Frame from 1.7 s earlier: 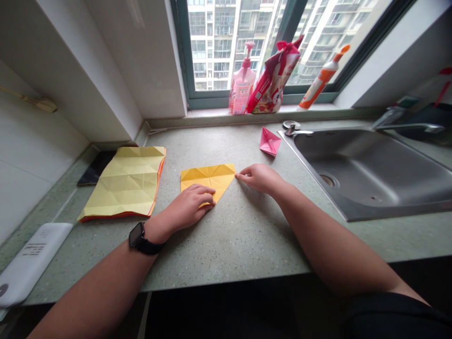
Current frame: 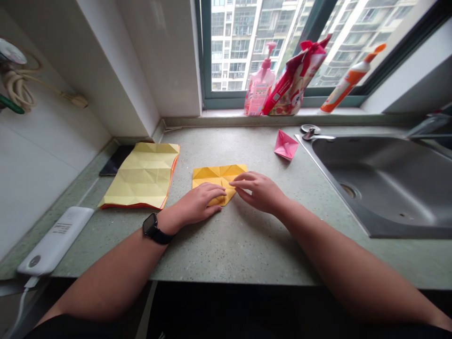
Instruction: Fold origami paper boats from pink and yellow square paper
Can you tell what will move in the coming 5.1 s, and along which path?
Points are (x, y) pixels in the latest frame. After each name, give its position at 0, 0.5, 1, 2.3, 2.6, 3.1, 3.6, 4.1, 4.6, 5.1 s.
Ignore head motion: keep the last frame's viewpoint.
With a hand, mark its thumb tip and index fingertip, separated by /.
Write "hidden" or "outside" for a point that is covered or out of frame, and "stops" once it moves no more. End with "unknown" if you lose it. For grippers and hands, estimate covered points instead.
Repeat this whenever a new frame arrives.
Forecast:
left hand: (221, 208)/(230, 199) (206, 199)/(223, 193) (205, 185)/(210, 174) (216, 202)/(216, 201) (220, 212)/(222, 212) (218, 213)/(222, 213) (194, 192)/(195, 195) (199, 185)/(200, 179) (224, 204)/(212, 189) (211, 194)/(205, 182)
right hand: (237, 188)/(228, 187) (240, 194)/(228, 194) (245, 195)/(228, 199) (239, 196)/(223, 196) (237, 201)/(221, 204) stops

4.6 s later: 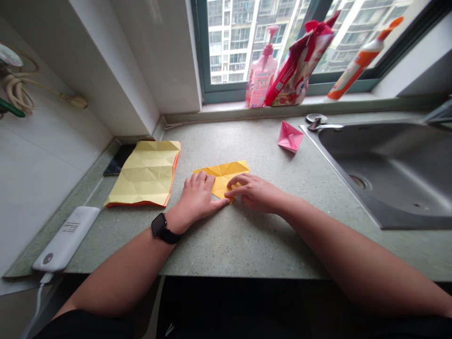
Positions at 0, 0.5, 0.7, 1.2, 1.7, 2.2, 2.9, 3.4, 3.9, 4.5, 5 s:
yellow folded origami paper: (222, 180) (222, 180) (222, 180) (221, 180) (225, 176) (234, 184) (224, 188) (227, 196) (225, 192) (225, 191) (227, 188)
left hand: (227, 200)/(215, 185) (214, 190)/(208, 178) (205, 182)/(203, 176) (203, 175)/(204, 166) (231, 201)/(226, 189) (209, 192)/(224, 190) (230, 206)/(227, 190) (217, 200)/(229, 199) (211, 192)/(223, 185) (216, 190)/(225, 182) (219, 196)/(229, 197)
right hand: (241, 194)/(225, 201) (240, 195)/(224, 201) (240, 196)/(225, 201) (241, 195)/(225, 200) (243, 180)/(229, 178) (246, 176)/(237, 172) (235, 186)/(229, 188) (236, 186)/(235, 188) (239, 186)/(232, 183) (238, 183)/(231, 180) (240, 180)/(234, 181)

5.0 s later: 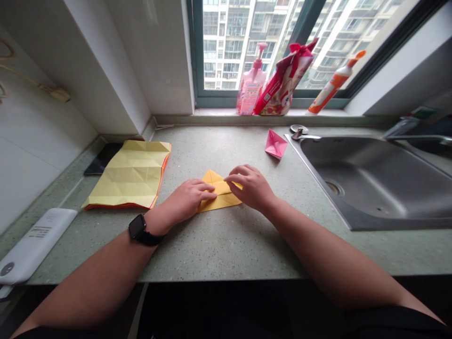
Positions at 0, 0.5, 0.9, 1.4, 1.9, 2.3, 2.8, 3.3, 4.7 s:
left hand: (208, 199)/(218, 200) (208, 201)/(219, 200) (207, 205)/(217, 202) (207, 204)/(217, 202) (205, 202)/(217, 196) (212, 204)/(220, 198) (207, 202)/(208, 201) (189, 196)/(183, 201) (189, 198)/(188, 207)
right hand: (228, 183)/(223, 185) (223, 199)/(218, 200) (230, 196)/(234, 204) (247, 195)/(250, 204) (237, 178)/(229, 180) (223, 197)/(217, 199) (222, 198)/(215, 198) (221, 198)/(214, 199) (242, 195)/(245, 204)

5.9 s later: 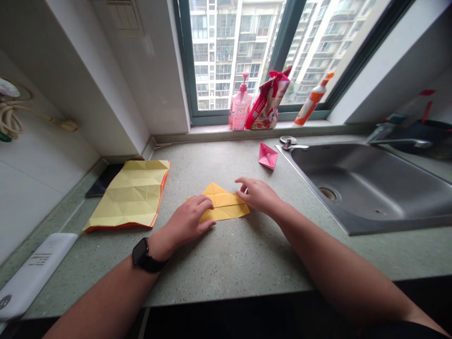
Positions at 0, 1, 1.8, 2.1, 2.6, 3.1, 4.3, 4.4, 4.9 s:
yellow folded origami paper: (216, 202) (207, 192) (220, 202) (219, 200) (214, 197) (211, 201) (214, 196) stops
left hand: (211, 222)/(214, 212) (198, 197)/(200, 198) (207, 215)/(214, 193) (210, 212)/(214, 207) (210, 211)/(210, 211) (202, 208)/(204, 207) (205, 212)/(218, 211) stops
right hand: (238, 193)/(234, 185) (234, 176)/(226, 179) (229, 193)/(224, 178) (229, 195)/(221, 191) (227, 208)/(221, 211) (229, 204)/(219, 200) (235, 192)/(227, 187) (237, 191)/(228, 185) (222, 209)/(216, 212)

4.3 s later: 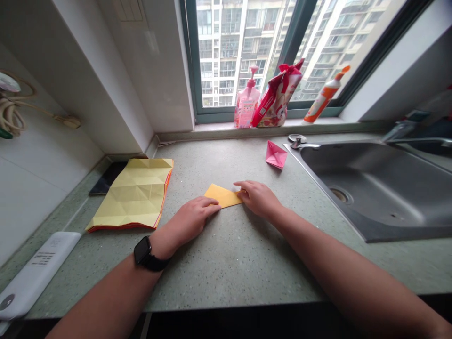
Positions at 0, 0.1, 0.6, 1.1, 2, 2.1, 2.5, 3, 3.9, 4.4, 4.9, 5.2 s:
left hand: (210, 213)/(223, 212) (209, 213)/(223, 211) (209, 214)/(223, 213) (214, 216)/(224, 214) (213, 215)/(220, 216) (213, 215)/(220, 217) (215, 216)/(224, 213) (200, 218)/(205, 221) (216, 225)/(221, 216) (208, 217)/(208, 223) (200, 217)/(190, 230) (191, 204)/(197, 197)
right hand: (241, 193)/(232, 187) (243, 192)/(234, 185) (227, 211)/(221, 213) (227, 213)/(222, 215) (256, 205)/(258, 214) (257, 199)/(259, 208) (228, 211)/(221, 210) (226, 212)/(220, 212) (228, 214)/(222, 215) (234, 207)/(235, 213) (250, 196)/(254, 204) (234, 201)/(227, 200)

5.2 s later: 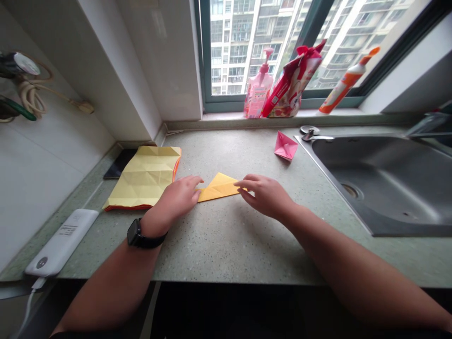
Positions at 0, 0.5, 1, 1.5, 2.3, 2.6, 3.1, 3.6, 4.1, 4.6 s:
yellow folded origami paper: (221, 187) (219, 185) (216, 181) (209, 188) stops
left hand: (198, 191)/(204, 184) (205, 200)/(214, 202) (218, 199)/(219, 203) (225, 200)/(223, 203) (221, 199)/(227, 200) (218, 201)/(227, 205) (218, 201)/(228, 206) (216, 201)/(228, 206) (220, 204)/(228, 206) (216, 204)/(222, 209)
right hand: (240, 190)/(233, 188) (236, 192)/(226, 188) (233, 195)/(226, 193) (236, 199)/(235, 201) (232, 195)/(233, 197) (236, 194)/(232, 197) (237, 201)/(229, 206) (246, 191)/(235, 197) (242, 199)/(233, 204) (234, 202)/(226, 208)

